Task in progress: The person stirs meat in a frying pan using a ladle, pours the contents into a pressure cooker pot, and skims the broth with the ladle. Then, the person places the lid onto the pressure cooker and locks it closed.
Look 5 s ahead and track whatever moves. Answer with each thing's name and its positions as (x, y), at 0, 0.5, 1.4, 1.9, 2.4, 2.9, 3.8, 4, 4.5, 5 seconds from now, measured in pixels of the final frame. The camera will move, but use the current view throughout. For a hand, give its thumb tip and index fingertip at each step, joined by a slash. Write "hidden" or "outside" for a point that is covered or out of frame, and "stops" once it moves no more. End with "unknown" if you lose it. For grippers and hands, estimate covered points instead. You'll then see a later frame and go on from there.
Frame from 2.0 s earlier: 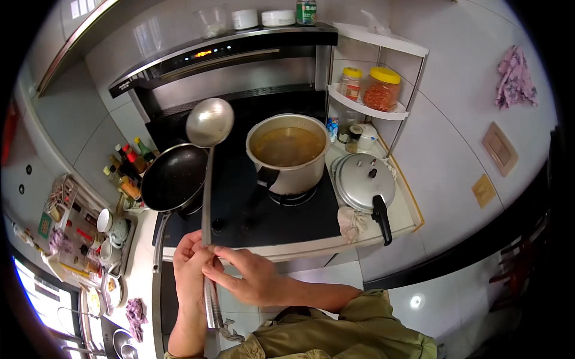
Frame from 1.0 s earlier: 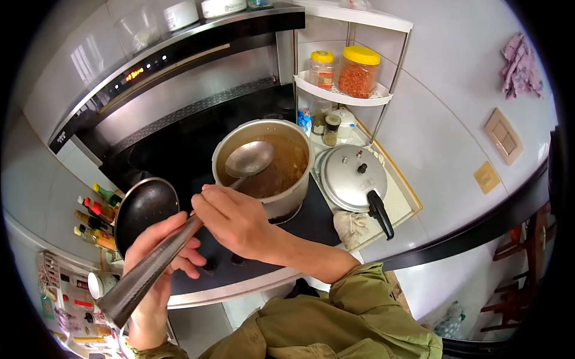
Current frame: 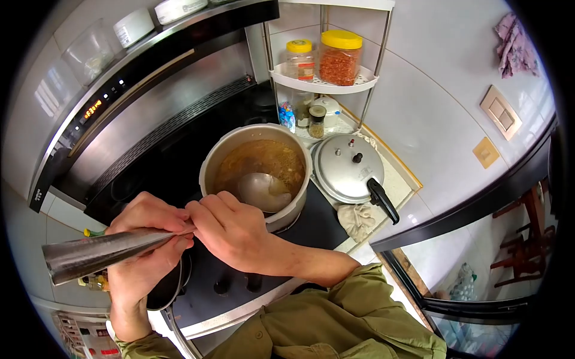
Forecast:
long steel ladle: (184, 230) (200, 212) (210, 194) (253, 172) (243, 173) (235, 177) (222, 199) (226, 203) (198, 264) outside
left hand: (187, 246)/(181, 226) (198, 222)/(192, 208) (211, 199)/(202, 188) (207, 202)/(197, 192) (196, 205)/(186, 197) (192, 213)/(181, 207) (188, 250)/(178, 245) (210, 260)/(198, 260) (203, 338)/(191, 339) unknown
right hand: (200, 222)/(196, 206) (214, 206)/(211, 193) (226, 197)/(220, 177) (223, 197)/(218, 182) (215, 201)/(210, 187) (208, 209)/(207, 200) (206, 237)/(199, 228) (212, 243)/(203, 231) (201, 303)/(184, 298) unknown

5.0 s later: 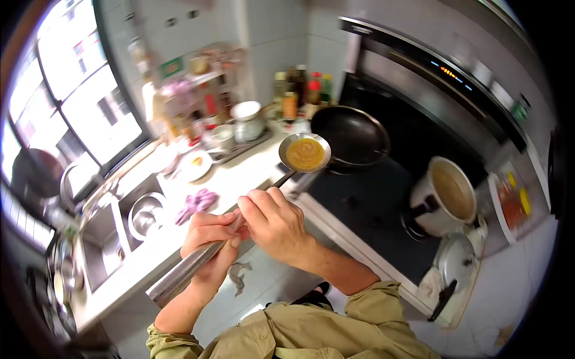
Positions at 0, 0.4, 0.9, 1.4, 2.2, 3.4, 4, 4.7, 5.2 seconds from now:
long steel ladle: (275, 185) (93, 266) (77, 257) (79, 255) (343, 209) (481, 203) (485, 188) (474, 171) (475, 173)
left hand: (239, 238)/(231, 232) (100, 287)/(94, 287) (87, 268)/(85, 265) (85, 266)/(84, 262) (349, 274)/(342, 256) (484, 214)/(485, 223) (495, 188)/(500, 198) (484, 171)/(493, 180) (483, 171)/(489, 181)
right hand: (249, 216)/(246, 198) (119, 279)/(105, 265) (110, 262)/(106, 253) (120, 261)/(118, 252) (316, 302)/(330, 268) (494, 250)/(493, 238) (508, 201)/(512, 195) (499, 175)/(501, 169) (497, 179)/(500, 173)

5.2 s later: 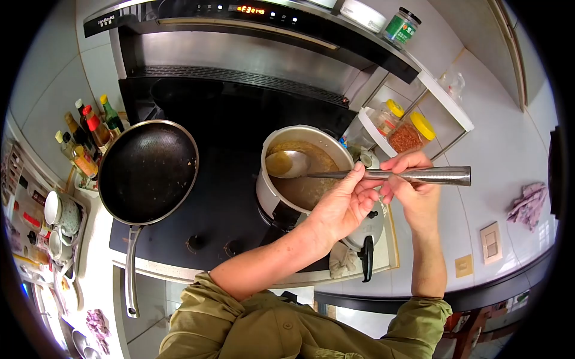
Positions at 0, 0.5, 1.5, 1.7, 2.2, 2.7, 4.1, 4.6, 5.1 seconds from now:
long steel ladle: (341, 175) (346, 173) (357, 170) (359, 171) (364, 178) (372, 188) (382, 212) stops
left hand: (357, 162)/(373, 174) (365, 163)/(378, 175) (375, 164)/(385, 176) (377, 165)/(386, 177) (383, 175)/(389, 188) (392, 188)/(395, 199) (400, 218)/(399, 232) stops
right hand: (391, 179)/(396, 169) (394, 179)/(400, 171) (401, 182)/(406, 173) (402, 184)/(408, 175) (406, 194)/(414, 188) (410, 208)/(418, 205) (414, 241)/(421, 240) (413, 246)/(422, 246) (406, 248)/(416, 248)

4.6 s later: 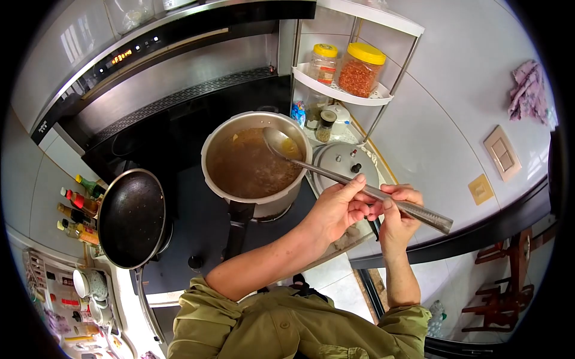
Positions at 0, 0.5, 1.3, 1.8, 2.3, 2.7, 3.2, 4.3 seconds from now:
long steel ladle: (331, 175) (319, 174) (221, 255) outside hidden hidden hidden (329, 206)
left hand: (360, 175)/(367, 191) (345, 177)/(356, 194) (271, 270)/(293, 268) outside unknown
right hand: (385, 199)/(396, 195) (368, 208)/(380, 205) (318, 309)/(334, 302) outside unknown

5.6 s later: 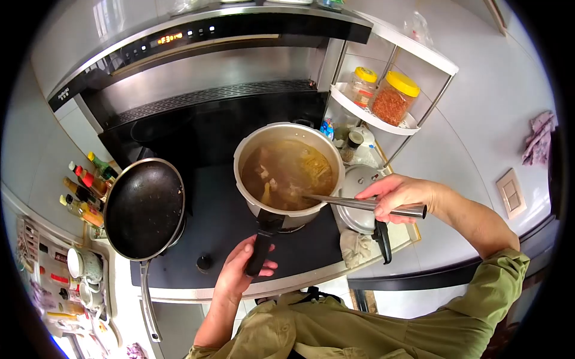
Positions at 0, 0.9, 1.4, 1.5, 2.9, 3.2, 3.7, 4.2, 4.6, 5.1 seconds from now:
long steel ladle: (340, 201) (355, 205) (337, 191) (333, 191) (363, 201) (319, 213) (169, 243) (165, 247) stops
left hand: (254, 245)/(262, 236) (280, 252)/(280, 242) (280, 251)/(279, 249) (280, 251)/(280, 250) (272, 244)/(280, 246) (253, 253)/(269, 257) (212, 274)/(222, 273) (239, 270)/(245, 267) (251, 279)/(255, 277) (270, 243)/(278, 241)
right hand: (380, 215)/(360, 201) (400, 258)/(388, 225) (392, 248)/(375, 220) (382, 244)/(363, 214) (428, 281)/(418, 246) (379, 296)/(370, 252) (178, 276)/(175, 263) (351, 261)/(347, 259) (381, 251)/(388, 244) (388, 252)/(389, 245)

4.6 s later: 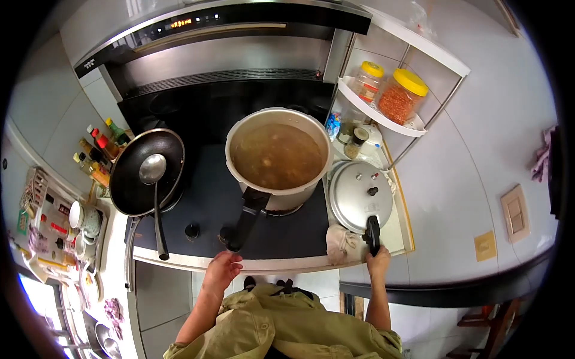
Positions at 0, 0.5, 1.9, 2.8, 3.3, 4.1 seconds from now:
pressure cooker lid with black handle: (362, 196) (366, 193) (276, 141) (277, 145) (273, 148) (270, 149)
aluminium pressure cooker pot: (279, 160) (278, 160) (258, 177) (260, 180) (256, 183) (252, 184)
left hand: (228, 252)/(233, 252) (244, 213)/(253, 214) (253, 219)/(253, 220) (250, 210)/(255, 219) (252, 210)/(259, 219) (230, 219)/(247, 221)
right hand: (370, 254)/(379, 248) (374, 255)/(376, 248) (277, 222)/(285, 216) (275, 224)/(281, 212) (252, 225)/(256, 220) (248, 217)/(246, 216)

